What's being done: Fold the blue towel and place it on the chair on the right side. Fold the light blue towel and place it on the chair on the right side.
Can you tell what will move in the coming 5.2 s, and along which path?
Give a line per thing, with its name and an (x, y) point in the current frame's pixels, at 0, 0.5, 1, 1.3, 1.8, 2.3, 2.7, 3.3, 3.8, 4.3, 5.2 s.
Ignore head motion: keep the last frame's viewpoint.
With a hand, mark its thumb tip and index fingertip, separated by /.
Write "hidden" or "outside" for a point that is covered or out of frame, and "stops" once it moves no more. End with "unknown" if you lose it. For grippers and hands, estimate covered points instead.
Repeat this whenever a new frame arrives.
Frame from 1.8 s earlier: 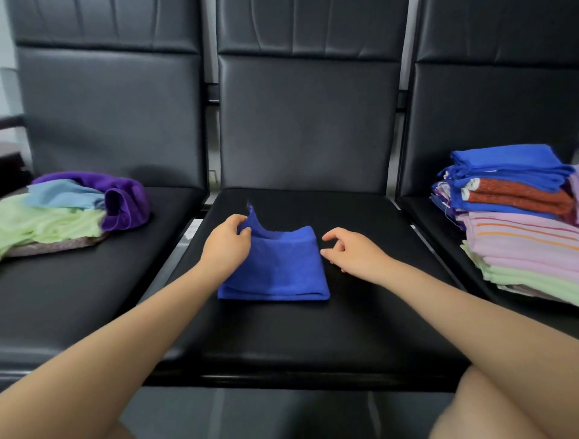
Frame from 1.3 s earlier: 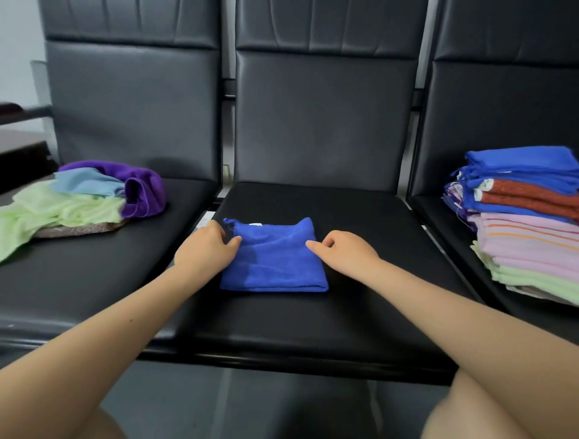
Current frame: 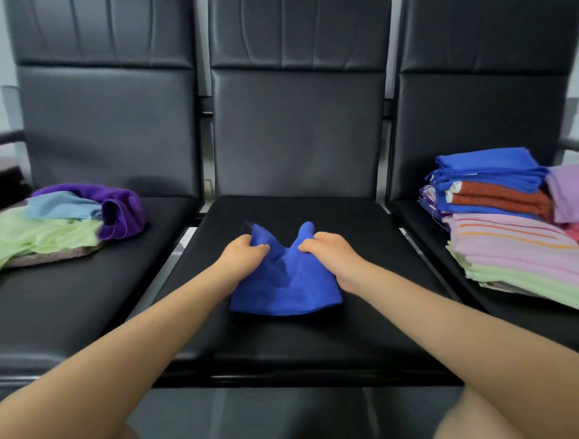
blue towel: (285, 276) (529, 209) (561, 231) (558, 226) (451, 215) stops
light blue towel with scalloped edges: (61, 206) (61, 206) (61, 206) (61, 206) (61, 206) (61, 206) (48, 205) (22, 181) (91, 184) (255, 247) (291, 251)
light green towel: (42, 234) (42, 234) (42, 234) (42, 234) (42, 234) (42, 234) (42, 234) outside (46, 231) stops
left hand: (266, 243)/(264, 247) (433, 197)/(449, 183) (483, 237)/(478, 227) (458, 239)/(448, 224) (265, 222)/(275, 223) (57, 249)/(65, 243) outside outside (13, 223)/(31, 224) (221, 216)/(246, 232) (247, 189)/(251, 202)
right hand: (305, 247)/(313, 250) (514, 206)/(510, 187) (562, 247)/(565, 236) (570, 229)/outside (345, 215)/(341, 232) (167, 225)/(165, 241) (68, 210)/(81, 210) (41, 167)/(44, 177) (90, 113)/(88, 126) (256, 185)/(249, 194) (284, 235)/(290, 232)

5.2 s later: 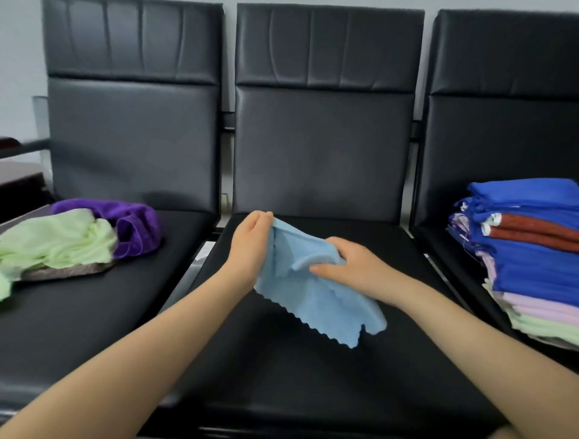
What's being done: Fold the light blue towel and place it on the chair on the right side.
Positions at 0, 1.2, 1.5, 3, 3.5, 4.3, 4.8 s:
light blue towel with scalloped edges: (315, 285) (313, 326) (312, 326) (306, 309) (309, 308) (316, 292) (316, 307)
left hand: (270, 214)/(273, 229) (302, 317)/(298, 294) (299, 313)/(294, 301) (265, 245)/(253, 259) (265, 252)/(262, 249) (292, 325)/(283, 322) (270, 300)/(266, 308)
right hand: (308, 268)/(314, 264) (323, 306)/(324, 290) (330, 295)/(328, 292) (356, 252)/(349, 249) (357, 266)/(351, 259) (330, 333)/(328, 329) (370, 309)/(390, 326)

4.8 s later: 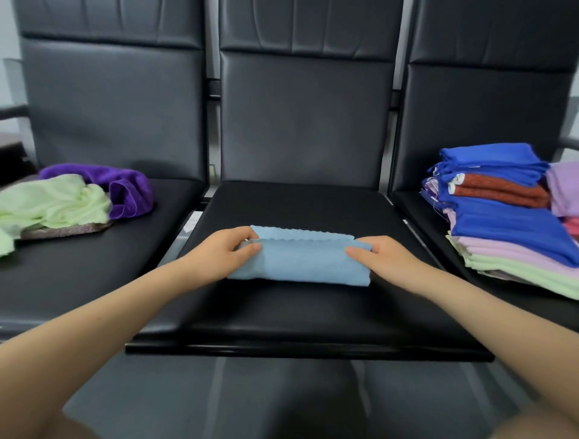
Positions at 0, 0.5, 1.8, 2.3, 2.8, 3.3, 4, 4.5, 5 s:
light blue towel with scalloped edges: (301, 258) (302, 257) (314, 253) (287, 251) (258, 257) (269, 256) (428, 210) (538, 219) (543, 217)
left hand: (260, 246)/(256, 253) (263, 230)/(263, 235) (283, 251)/(279, 239) (244, 245)/(247, 241) (227, 244)/(231, 245) (257, 256)/(237, 258) (392, 222)/(395, 220) (483, 219)/(477, 219) (311, 196)/(318, 199)
right hand: (346, 251)/(363, 264) (345, 243)/(360, 250) (337, 255)/(340, 253) (330, 226)/(327, 229) (255, 244)/(249, 245) (286, 260)/(306, 262) (434, 220)/(433, 205) (542, 235)/(569, 223) (369, 219)/(366, 226)

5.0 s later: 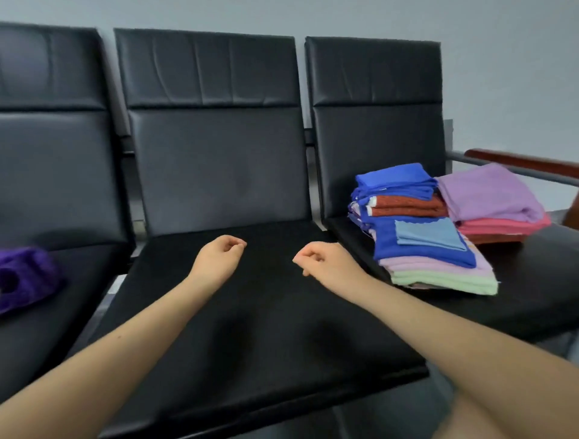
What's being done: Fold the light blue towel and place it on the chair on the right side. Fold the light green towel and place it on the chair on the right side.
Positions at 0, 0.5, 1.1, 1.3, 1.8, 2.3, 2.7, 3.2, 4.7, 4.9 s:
light green towel: outside outside outside outside outside outside (32, 146) (232, 230) (252, 282) (238, 278)
left hand: (234, 244)/(242, 245) outside outside outside outside outside outside (142, 230)/(153, 230) (191, 246)/(196, 249) (152, 246)/(163, 246)
right hand: (292, 259)/(290, 266) (81, 301)/(78, 315) outside outside outside outside (55, 26)/(42, 33) (252, 166)/(245, 169) (291, 233)/(283, 241) (305, 230)/(300, 235)

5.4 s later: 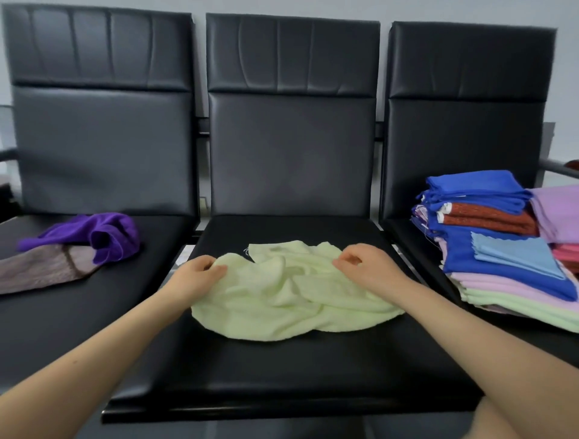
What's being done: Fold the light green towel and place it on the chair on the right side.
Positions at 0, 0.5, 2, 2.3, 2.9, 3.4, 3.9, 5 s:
light green towel: (291, 291) (274, 293) (301, 287) (298, 308) (290, 283) (303, 255) (304, 270) (301, 269)
left hand: (224, 264)/(223, 273) (216, 273)/(219, 282) (227, 290)/(208, 287) (222, 273)/(213, 286) (217, 225)/(225, 215) (254, 174)/(240, 177) (261, 241)/(262, 248) (258, 227)/(263, 231)
right hand: (332, 260)/(337, 269) (277, 239)/(276, 248) (305, 246)/(316, 251) (296, 283)/(305, 289) (339, 198)/(328, 202) (349, 197)/(349, 190) (354, 241)/(366, 238) (353, 220)/(337, 229)

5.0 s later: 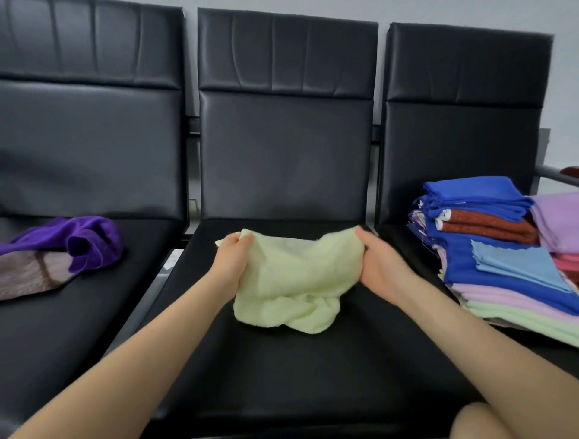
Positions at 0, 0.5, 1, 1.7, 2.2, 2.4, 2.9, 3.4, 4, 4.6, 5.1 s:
light green towel: (295, 280) (287, 285) (280, 291) (282, 309) (305, 279) (294, 320) (301, 345) (292, 314) (283, 333) (277, 331) (281, 309)
left hand: (249, 233)/(254, 237) (268, 285)/(252, 293) (231, 254)/(236, 247) (252, 342)/(218, 350) (221, 192)/(229, 196) (226, 241)/(229, 233) (277, 363)/(265, 357) (251, 274)/(254, 286) (248, 260)/(236, 245) (245, 269)/(226, 286) (231, 240)/(223, 249)
right hand: (350, 228)/(333, 236) (320, 288)/(325, 280) (311, 274)/(315, 259) (343, 305)/(335, 304) (379, 193)/(363, 187) (365, 238)/(356, 235) (320, 377)/(329, 355) (325, 290)/(323, 302) (329, 292)/(337, 274) (319, 282)/(325, 295) (338, 253)/(343, 255)

